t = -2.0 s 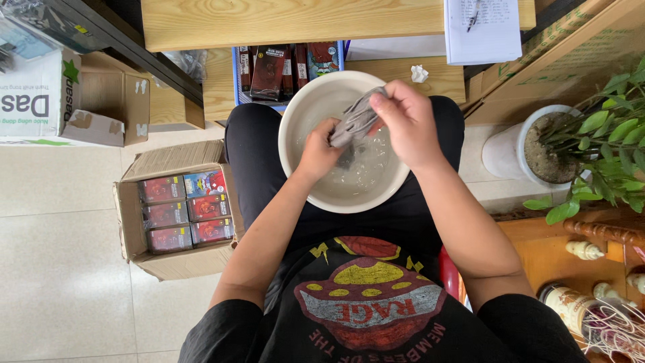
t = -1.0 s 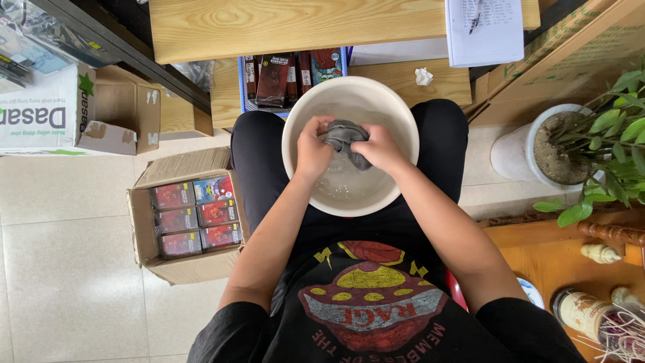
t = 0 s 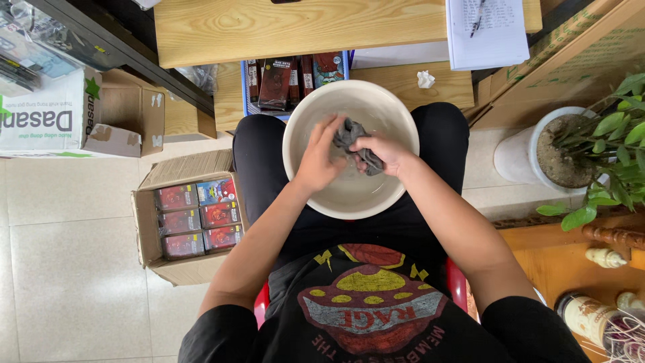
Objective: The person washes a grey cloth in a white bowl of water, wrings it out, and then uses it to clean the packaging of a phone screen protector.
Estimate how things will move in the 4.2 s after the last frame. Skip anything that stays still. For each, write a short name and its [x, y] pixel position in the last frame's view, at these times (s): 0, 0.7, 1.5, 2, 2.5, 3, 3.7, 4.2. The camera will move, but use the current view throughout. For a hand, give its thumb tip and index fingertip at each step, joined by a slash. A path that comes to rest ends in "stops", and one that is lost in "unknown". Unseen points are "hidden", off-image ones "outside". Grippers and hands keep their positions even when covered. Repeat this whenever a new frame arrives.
grey cloth: [358, 145] [349, 156] [349, 137] [362, 161] [344, 156] [342, 149] [373, 171] [348, 157]
left hand: [341, 163]/[344, 121] [339, 157]/[337, 157] [345, 157]/[342, 120] [340, 148]/[342, 155] [347, 176]/[344, 177] [344, 164]/[341, 157] [349, 157]/[352, 156] [347, 166]/[342, 171]
right hand: [350, 154]/[352, 152] [353, 156]/[357, 161] [351, 153]/[351, 144] [346, 178]/[362, 172] [354, 151]/[359, 158] [353, 162]/[344, 144] [348, 189]/[361, 178] [351, 150]/[358, 159]

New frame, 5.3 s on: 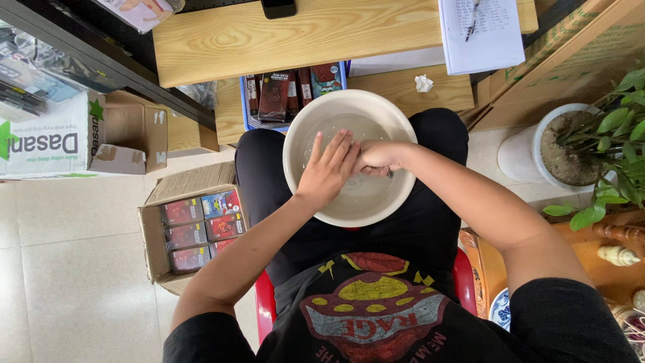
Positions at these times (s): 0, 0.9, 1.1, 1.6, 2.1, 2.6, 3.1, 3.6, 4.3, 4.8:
grey cloth: [375, 169] [345, 158] [348, 156] [344, 165] [360, 152] [347, 160] [346, 157] [344, 161] [345, 162] [343, 153]
left hand: [345, 175]/[356, 149] [353, 172]/[346, 176] [362, 168]/[351, 173] [356, 181]/[343, 185] [344, 168]/[355, 149] [337, 160]/[338, 164] [352, 170]/[348, 172] [354, 178]/[343, 179] [343, 179]/[337, 153] [335, 172]/[337, 177]
right hand: [348, 179]/[362, 173] [352, 150]/[358, 157] [352, 146]/[358, 152] [349, 157]/[354, 161] [354, 172]/[367, 171] [342, 176]/[353, 176] [355, 147]/[359, 155] [347, 145]/[354, 158] [354, 173]/[354, 165] [347, 198]/[355, 195]

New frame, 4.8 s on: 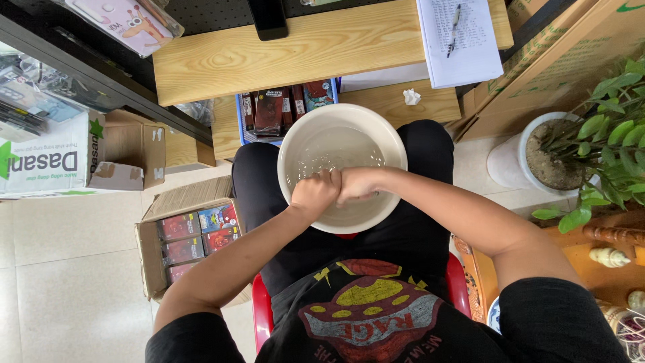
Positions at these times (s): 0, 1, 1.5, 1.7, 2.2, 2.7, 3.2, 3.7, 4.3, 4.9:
grey cloth: [335, 164] [330, 143] [338, 133] [340, 133] [342, 145] [341, 137] [346, 139] [322, 138] [295, 163] [295, 178]
left hand: [328, 183]/[329, 187] [336, 143]/[334, 173] [339, 131]/[338, 165] [340, 132]/[339, 162] [344, 151]/[331, 147] [344, 158]/[329, 144] [334, 146]/[338, 148] [321, 128]/[326, 141] [278, 148]/[286, 160] [277, 163]/[282, 177]
right hand: [340, 208]/[348, 204] [325, 137]/[344, 150] [329, 124]/[332, 147] [330, 123]/[334, 145] [344, 158]/[347, 140] [352, 132]/[350, 115] [358, 114]/[355, 101] [316, 152]/[316, 120] [355, 121]/[351, 97] [369, 127]/[376, 125]

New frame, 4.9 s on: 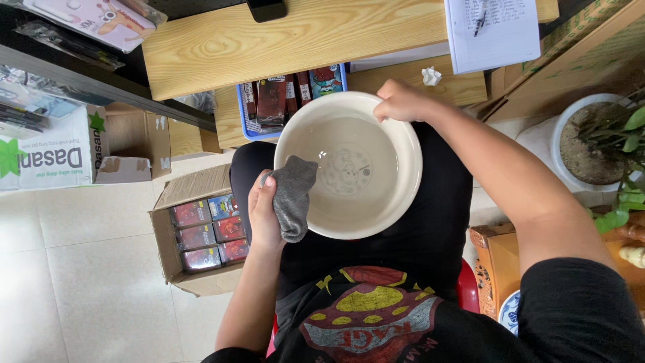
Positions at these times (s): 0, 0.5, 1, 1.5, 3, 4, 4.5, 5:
grey cloth: [293, 197] [262, 157] [325, 132] [338, 130] [340, 83] [346, 99] [348, 73] [318, 43]
white bowl: [349, 165] [449, 90] [540, 143] [480, 152] [446, 85] stops
left hand: [273, 180]/[279, 196] [229, 148]/[235, 154] [328, 122]/[318, 130] [340, 121]/[327, 130] [331, 83]/[341, 98] [311, 80]/[318, 91] [320, 68]/[316, 71] [269, 41]/[279, 35]
right hand: [380, 124]/[389, 120] [535, 68]/[544, 48] [585, 183]/[587, 175] [486, 190]/[493, 189] [335, 84]/[328, 88] [323, 94]/[330, 94] [306, 57]/[309, 36] [371, 19]/[361, 21]

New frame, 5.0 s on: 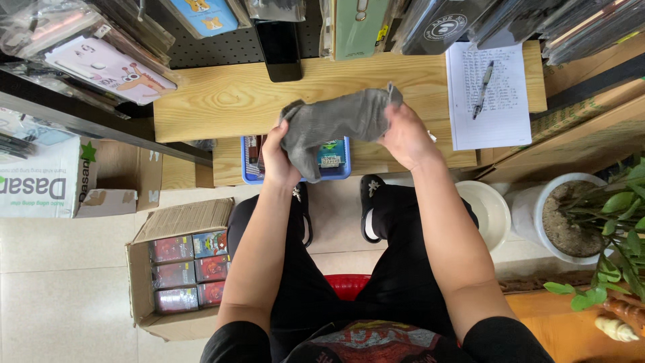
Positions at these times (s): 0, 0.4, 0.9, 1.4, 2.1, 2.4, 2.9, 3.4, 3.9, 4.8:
grey cloth: [336, 123] [343, 136] [345, 107] [352, 134] [358, 120] [357, 149] [339, 136] [344, 134] [339, 135] [352, 151]
left hand: [289, 119]/[300, 113] [288, 128]/[292, 140] [292, 111]/[271, 122] [292, 131]/[281, 138] [292, 134]/[282, 136] [348, 161]/[351, 127] [333, 134]/[323, 130] [330, 133]/[310, 129] [323, 133]/[318, 119] [353, 162]/[354, 133]
right hand: [388, 108]/[377, 105] [383, 113]/[385, 107] [410, 108]/[413, 102] [418, 109]/[419, 100] [439, 116]/[430, 108] [361, 145]/[355, 128] [363, 139]/[366, 139] [370, 121]/[382, 111] [366, 132]/[381, 106] [348, 151]/[351, 119]

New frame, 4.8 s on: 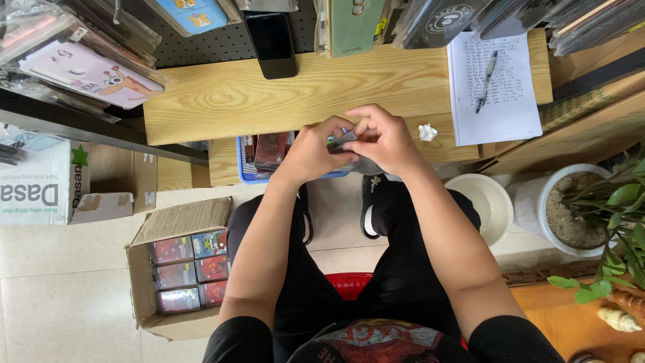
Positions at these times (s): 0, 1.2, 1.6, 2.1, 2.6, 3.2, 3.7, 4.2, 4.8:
grey cloth: [351, 151] [337, 114] [350, 120] [356, 108] stops
black smartphone: [272, 45] [272, 45] [272, 45] [272, 45] [270, 43] [242, 50] [216, 49] [215, 58] [180, 54]
left hand: [352, 162]/[353, 133] [258, 97]/[265, 104] [274, 103]/[281, 113] [302, 97]/[300, 103] [294, 70]/[248, 52] [265, 82]/[223, 64] [248, 72]/[198, 62] [245, 89]/[198, 75] [210, 77]/[156, 65]
right hand: [347, 151]/[349, 118] [406, 107]/[409, 104] [419, 105]/[424, 105] [406, 84]/[410, 83] [401, 88]/[405, 90] [396, 87]/[399, 89] [394, 89]/[397, 89] stops

